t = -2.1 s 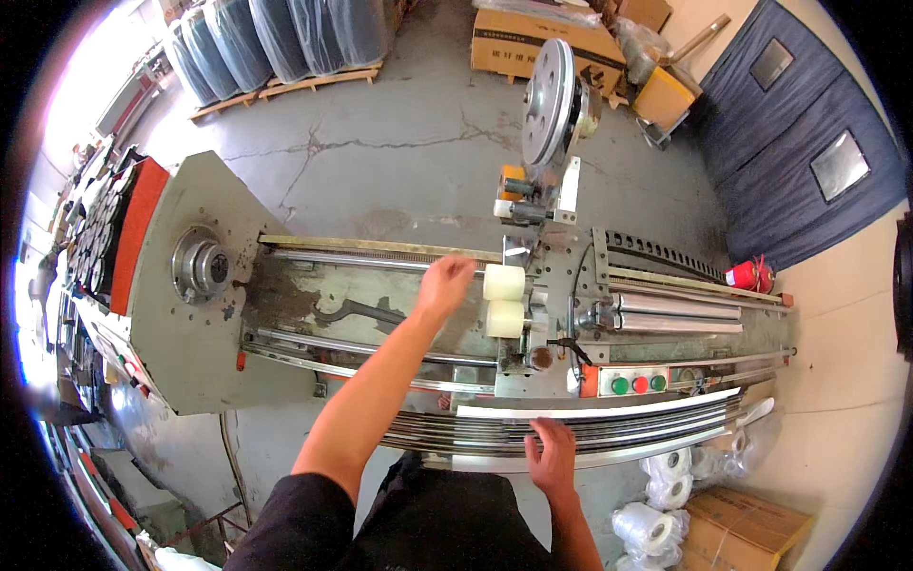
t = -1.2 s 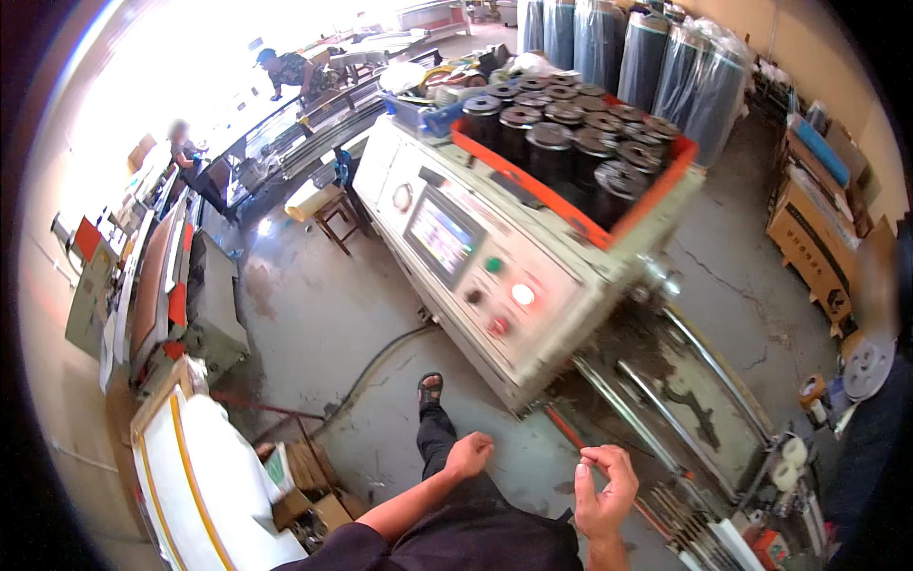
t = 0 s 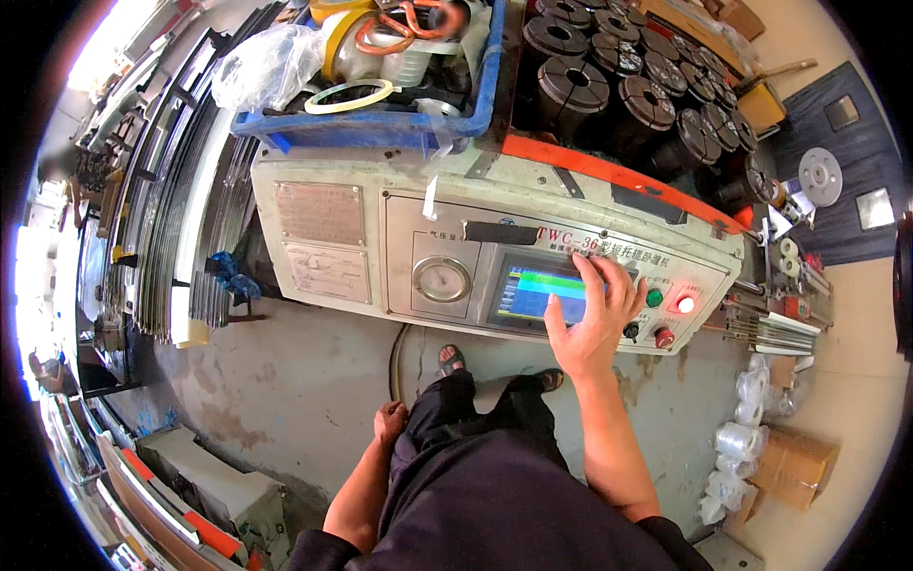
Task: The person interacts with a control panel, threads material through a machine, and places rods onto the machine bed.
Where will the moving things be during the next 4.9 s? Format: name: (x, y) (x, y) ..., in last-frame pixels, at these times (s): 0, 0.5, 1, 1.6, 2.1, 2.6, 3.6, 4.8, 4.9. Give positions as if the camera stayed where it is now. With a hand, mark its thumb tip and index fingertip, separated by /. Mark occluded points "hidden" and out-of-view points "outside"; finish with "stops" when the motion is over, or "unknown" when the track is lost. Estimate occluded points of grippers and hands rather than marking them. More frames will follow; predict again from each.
left hand: (403, 406)/(403, 409) (399, 400)/(397, 401) (397, 401)/(397, 404) (396, 399)/(398, 401) (429, 395)/(428, 400) (539, 378)/(536, 377) (780, 227)/(776, 215) (767, 216)/(766, 214) (766, 213)/(765, 210)
right hand: (552, 299)/(576, 260) (531, 296)/(575, 255) (529, 310)/(574, 259) (577, 321)/(615, 266) (612, 385)/(654, 345) (679, 429)/(696, 405) (796, 363)/(798, 353) (795, 228)/(791, 230) (795, 228)/(790, 230)

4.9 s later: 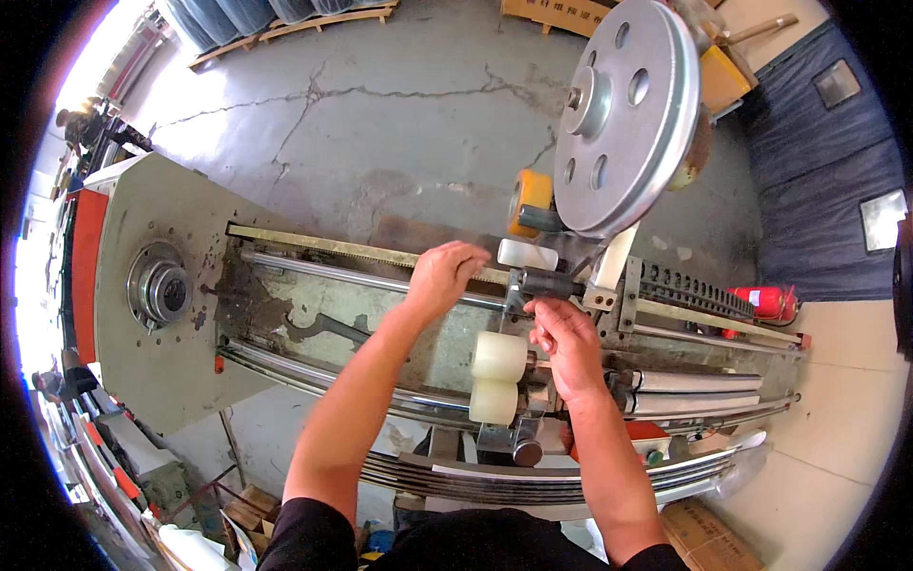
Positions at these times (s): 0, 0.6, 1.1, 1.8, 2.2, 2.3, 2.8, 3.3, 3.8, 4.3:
thin clear tape strip: (511, 297) (516, 304) (497, 302) (518, 290) (442, 273) (439, 267) (450, 270) (446, 268) (450, 275) (449, 275)
left hand: (479, 261)/(484, 254) (491, 289)/(506, 279) (493, 286)/(501, 288) (497, 285)/(496, 288) (428, 270)/(421, 268) (422, 265)/(417, 264) (425, 259)/(430, 259) (421, 259)/(427, 258) (430, 269)/(433, 268) (433, 272)/(435, 273)
right hand: (540, 308)/(526, 311) (549, 338)/(545, 302) (771, 406)/(771, 400) (757, 378)/(756, 372) (739, 378)/(740, 370) (738, 381)/(740, 373) (551, 493)/(581, 472) (520, 440)/(557, 409) (568, 492)/(612, 472) (483, 384)/(498, 356)

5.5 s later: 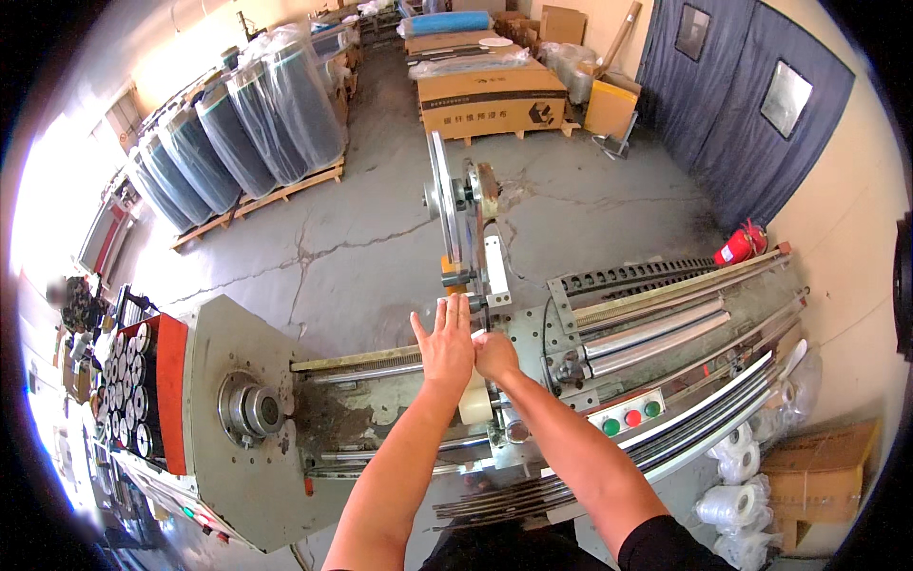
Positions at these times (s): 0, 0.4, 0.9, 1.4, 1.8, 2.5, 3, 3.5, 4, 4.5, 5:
thin clear tape strip: (478, 334) (477, 349) (479, 364) (484, 377) (487, 391) (495, 412) (496, 416) (497, 426) (499, 435) (502, 454) (506, 444)
left hand: (469, 336)/(460, 296) (456, 330)/(458, 296) (457, 324)/(458, 294) (460, 325)/(460, 292) (458, 324)/(460, 293) (460, 324)/(461, 291) (460, 328)/(463, 293) (465, 324)/(464, 293) (463, 340)/(465, 300) (466, 346)/(469, 307) (496, 377)/(502, 378)
right hand: (473, 350)/(468, 354) (480, 368)/(477, 376) (486, 388)/(481, 390) (496, 408)/(487, 409) (498, 421)/(490, 423) (504, 442)/(494, 443) (504, 447)/(494, 448) (506, 459)/(497, 458) (508, 471)/(499, 469) (510, 494)/(501, 490) (520, 504)/(510, 491)

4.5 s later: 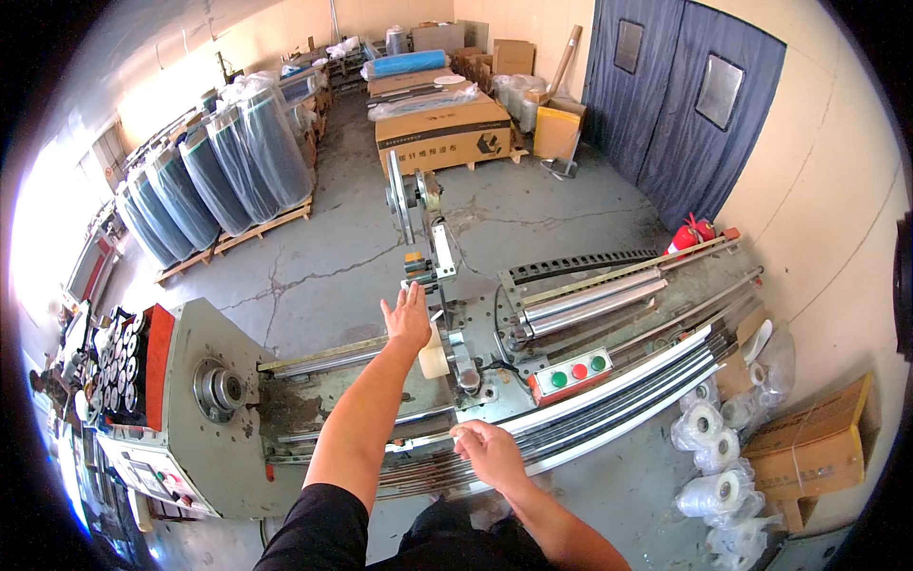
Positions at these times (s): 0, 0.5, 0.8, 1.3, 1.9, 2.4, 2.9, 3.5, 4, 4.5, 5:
thin clear tape strip: (448, 393) (456, 397) (464, 407) (464, 413) (464, 428) (441, 316) (429, 319) (439, 315) stops
left hand: (418, 320)/(419, 287) (445, 343)/(451, 346) (450, 377)/(461, 374) (466, 437)/(475, 435) (462, 446)/(472, 446) (471, 449)/(481, 450) (404, 336)/(396, 299) (423, 312)/(418, 276) stops
right hand: (459, 431)/(452, 432) (471, 445)/(462, 436) (496, 457)/(488, 451) (516, 325)/(514, 312) (573, 392)/(591, 354) (445, 319)/(448, 319) (427, 315)/(424, 324) (428, 316)/(428, 325) (429, 318)/(429, 327) (432, 326)/(430, 333) (435, 331)/(430, 338)

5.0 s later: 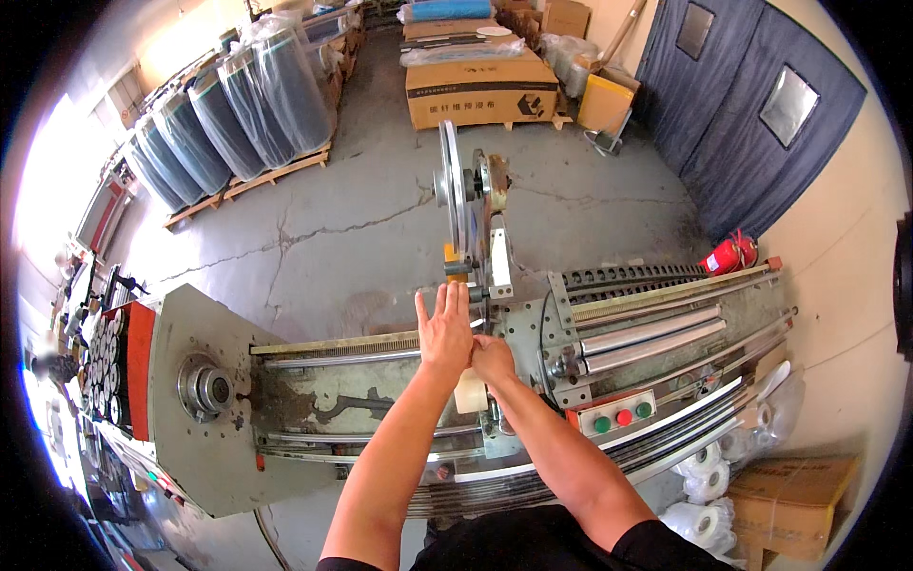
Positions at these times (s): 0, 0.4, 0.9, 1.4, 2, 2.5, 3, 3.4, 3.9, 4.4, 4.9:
thin clear tape strip: (475, 330) (473, 332) (478, 335) (475, 338) (475, 345) (475, 349) (476, 352) (475, 354) (474, 358) (474, 363) (475, 367)
right hand: (469, 343)/(462, 351) (471, 349)/(463, 356) (474, 346)/(465, 359) (472, 354)/(466, 366) (471, 360)/(464, 366) (469, 364)/(462, 372) (471, 370)/(463, 376) (475, 375)/(468, 381) (474, 380)/(467, 387) (474, 387)/(467, 393) (475, 390)/(467, 395)

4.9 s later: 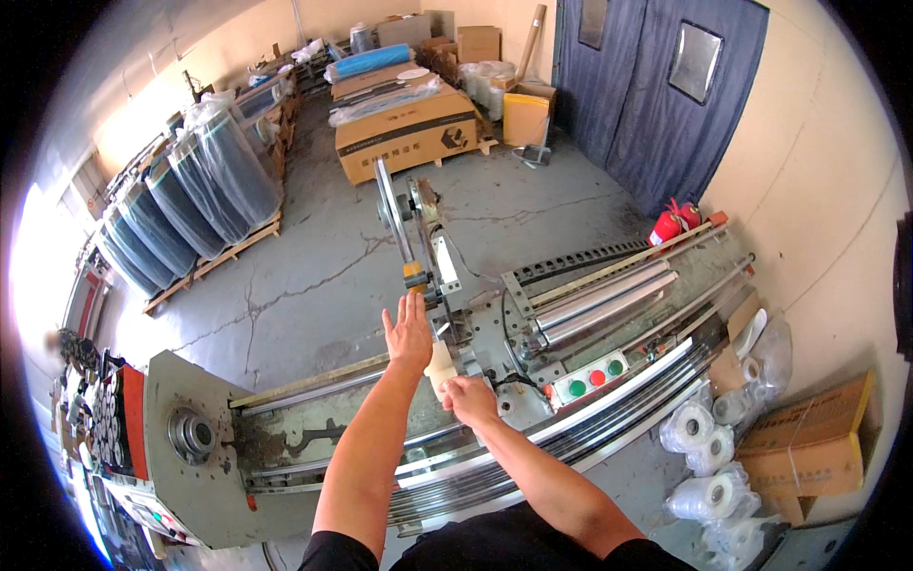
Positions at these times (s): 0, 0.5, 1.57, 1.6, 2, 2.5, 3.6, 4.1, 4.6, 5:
thin clear tape strip: (442, 363) (443, 364) (439, 375) (441, 376) (454, 387) (467, 403) (446, 396) (460, 396) (463, 384) (460, 398)
left hand: (419, 325)/(417, 294) (418, 332)/(418, 297) (436, 352)/(425, 346) (435, 352)/(425, 350) (444, 357)/(450, 365) (451, 384)/(458, 390) (436, 400)/(446, 406) (450, 379)/(459, 379) (467, 414)/(477, 417) (470, 446)/(480, 450)
right hand: (447, 383)/(442, 392) (448, 387)/(443, 395) (455, 402)/(447, 406) (454, 402)/(446, 406) (458, 410)/(451, 415) (486, 414)/(480, 408) (450, 387)/(447, 390) (461, 419)/(461, 421) (455, 358)/(452, 354) (445, 360)/(442, 361)

